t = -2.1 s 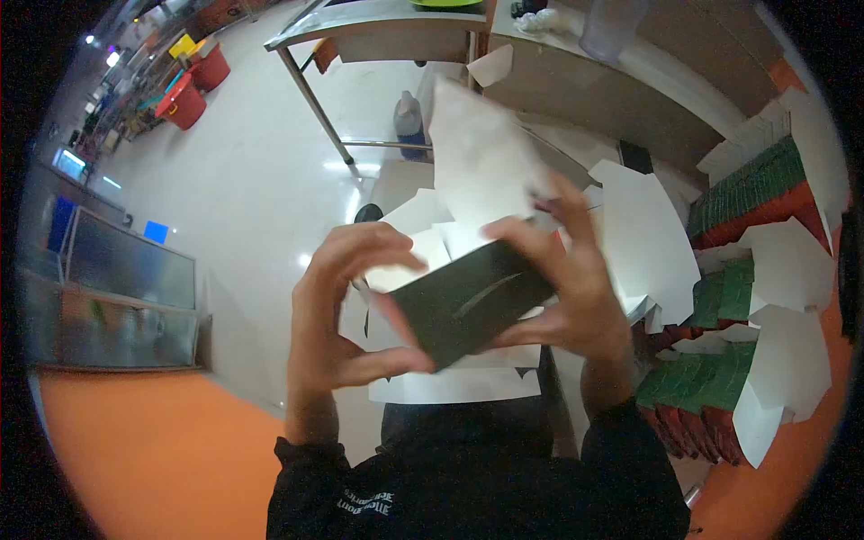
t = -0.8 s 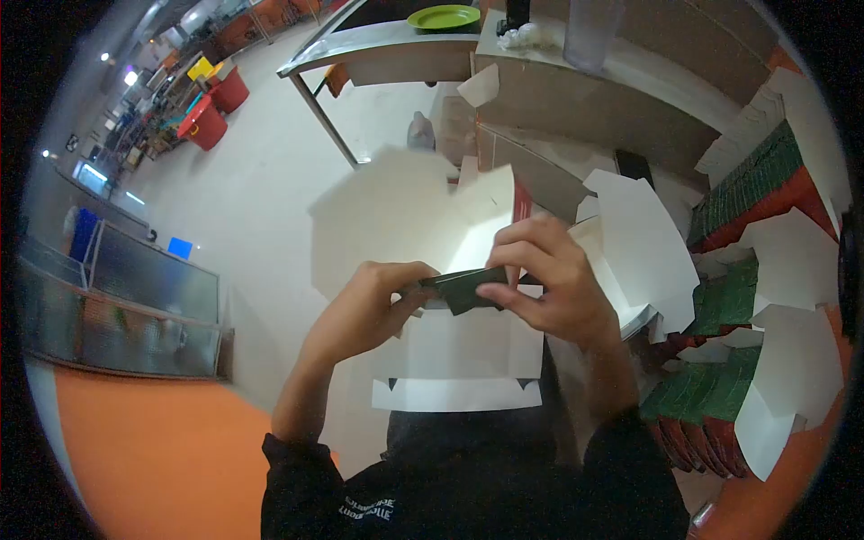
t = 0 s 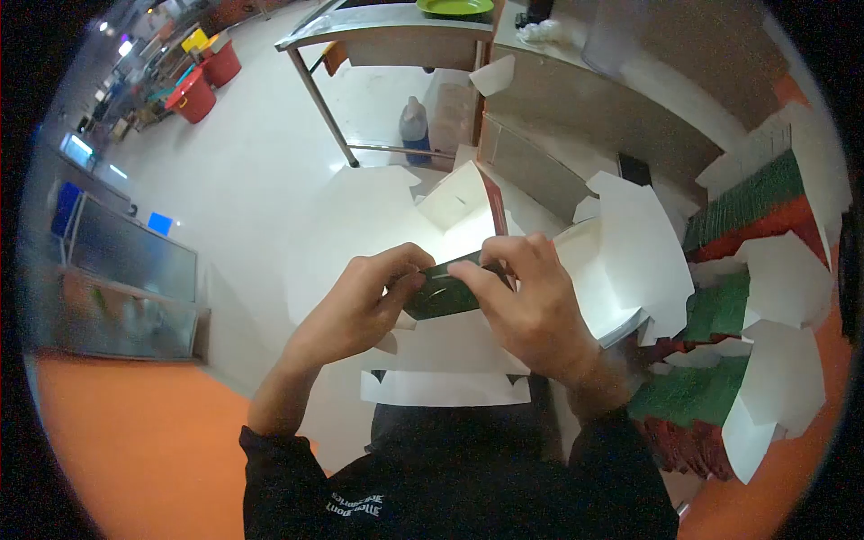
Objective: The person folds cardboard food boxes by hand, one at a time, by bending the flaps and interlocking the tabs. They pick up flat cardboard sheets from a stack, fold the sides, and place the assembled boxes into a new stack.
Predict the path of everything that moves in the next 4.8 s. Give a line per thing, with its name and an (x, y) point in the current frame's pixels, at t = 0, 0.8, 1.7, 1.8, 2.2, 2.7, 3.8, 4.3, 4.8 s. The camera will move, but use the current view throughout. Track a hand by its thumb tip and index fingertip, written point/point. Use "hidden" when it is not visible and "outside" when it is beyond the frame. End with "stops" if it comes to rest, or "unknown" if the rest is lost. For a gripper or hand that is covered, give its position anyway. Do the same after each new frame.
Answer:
red and green cardboard food box: (439, 243) (408, 200) (408, 232) (411, 232) (420, 234) (461, 229) (490, 245) (628, 273) (622, 264)
red and green cardboard food box: (445, 351) (445, 351) (445, 351) (445, 351) (445, 351) (445, 351) (445, 351) (445, 351) (446, 323)
left hand: (420, 280)/(430, 277) (381, 228)/(385, 196) (415, 258)/(419, 227) (417, 264)/(423, 234) (401, 256)/(420, 246) (381, 255)/(375, 239) (399, 286)/(401, 263) outside (279, 498)/(247, 469)
right hand: (489, 284)/(471, 260) (405, 302)/(415, 265) (442, 283)/(457, 256) (440, 283)/(459, 256) (447, 292)/(462, 261) (481, 282)/(511, 246) (481, 356)/(486, 325) (612, 326)/(623, 308) (520, 356)/(533, 342)

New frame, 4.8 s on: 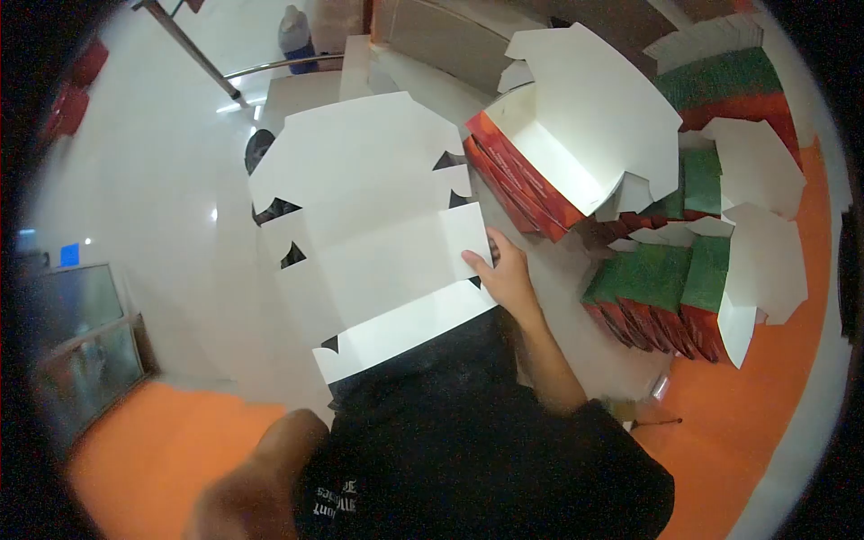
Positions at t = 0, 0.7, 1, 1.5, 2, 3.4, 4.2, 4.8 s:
red and green cardboard food box: (371, 236) (349, 198) (365, 181) (311, 37) (81, 193) (87, 194) (109, 157) (113, 154)
right hand: (468, 255)/(479, 235) (425, 256)/(419, 238) (444, 239)/(459, 204) (386, 181)/(395, 164) (114, 229)/(91, 204) (141, 177)/(133, 132) (150, 90)/(149, 71) (132, 136)/(130, 105)

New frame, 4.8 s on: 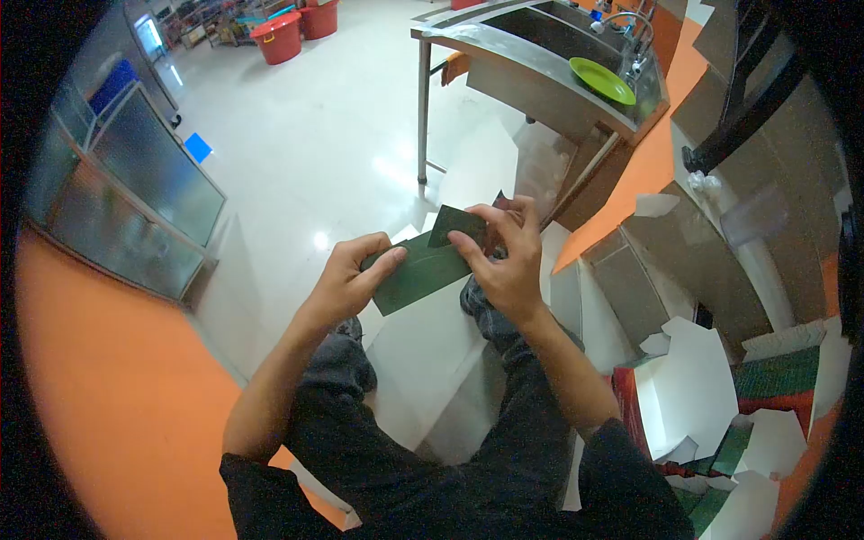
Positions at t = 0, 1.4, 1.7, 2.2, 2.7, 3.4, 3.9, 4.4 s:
red and green cardboard food box: (445, 243) (339, 288) (387, 290) (376, 296) (385, 244) (387, 243) (418, 240) (445, 237)
left hand: (401, 252)/(393, 268) (396, 333)/(398, 313) (388, 324)/(394, 310) (400, 318)/(404, 298) (370, 223)/(372, 211) (396, 235)/(397, 219) (415, 233)/(432, 230) (419, 250)/(427, 254)
right hand: (455, 237)/(472, 211) (414, 304)/(406, 258) (425, 294)/(420, 271) (435, 293)/(420, 277) (410, 297)/(421, 258) (427, 285)/(430, 254) (440, 277)/(452, 253) (447, 273)/(461, 248)

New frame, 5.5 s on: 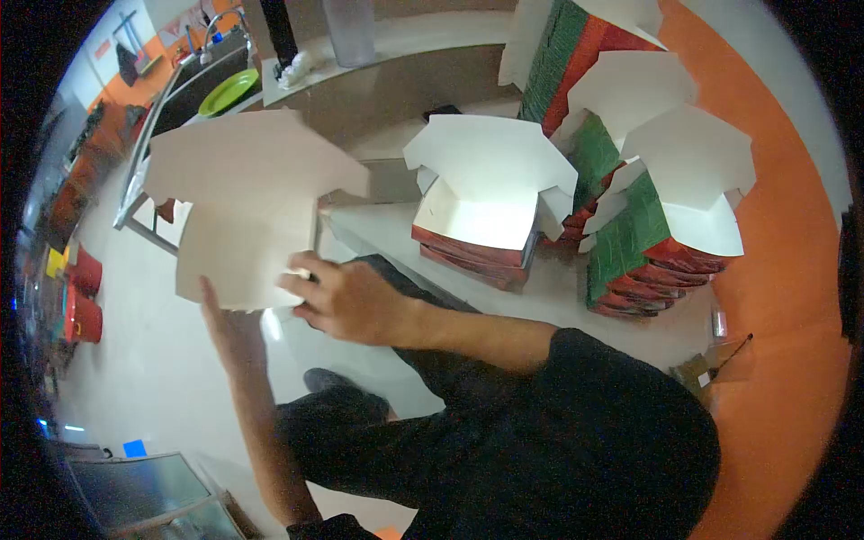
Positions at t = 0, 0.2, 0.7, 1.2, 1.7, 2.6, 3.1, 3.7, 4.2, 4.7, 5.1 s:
red and green cardboard food box: (250, 223) (313, 175) (479, 187) (479, 187) (479, 197) (479, 197) (479, 197) (479, 197) (479, 197) (479, 197) (485, 184)
tall stack of nested red and green boxes: (567, 57) (567, 57) (567, 57) (567, 57) (567, 57) (568, 58) (576, 12) (198, 279) (263, 359) (302, 374) (313, 379)
left hand: (200, 283)/(216, 263) (217, 245)/(246, 223) (418, 210)/(405, 193) (415, 200)/(408, 191) (419, 209)/(413, 198) (338, 208)/(359, 218) (327, 213)/(341, 219) (213, 398)/(227, 375) (288, 416)/(302, 401) stops
right hand: (298, 311)/(289, 280) (376, 253)/(374, 240) (510, 247)/(519, 231) (567, 221)/(576, 205) (559, 235)/(567, 226) (563, 32)/(570, 15) outside (137, 308)/(109, 238) (286, 414)/(281, 410) (325, 425)/(318, 421) (386, 231)/(409, 206)

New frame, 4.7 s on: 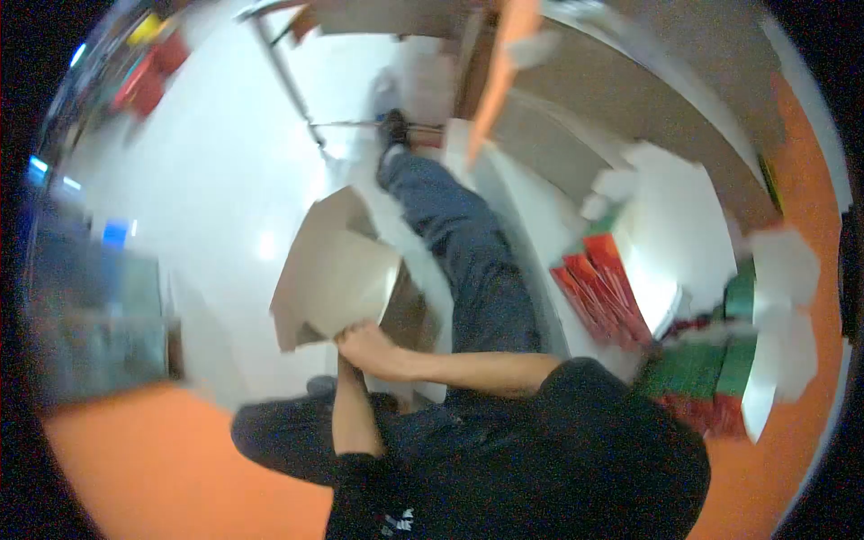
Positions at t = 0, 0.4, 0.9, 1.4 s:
red and green cardboard food box: (655, 250) (661, 250) (675, 200) (339, 290)
tall stack of nested red and green boxes: (344, 277) (350, 287) (353, 283) (375, 305)
left hand: (310, 317)/(331, 310) (307, 317)/(329, 309) (321, 329)/(326, 322) (357, 376)/(348, 355)
right hand: (348, 350)/(343, 341) (614, 250)/(639, 241) (637, 259)/(634, 248) (374, 374)/(353, 371)

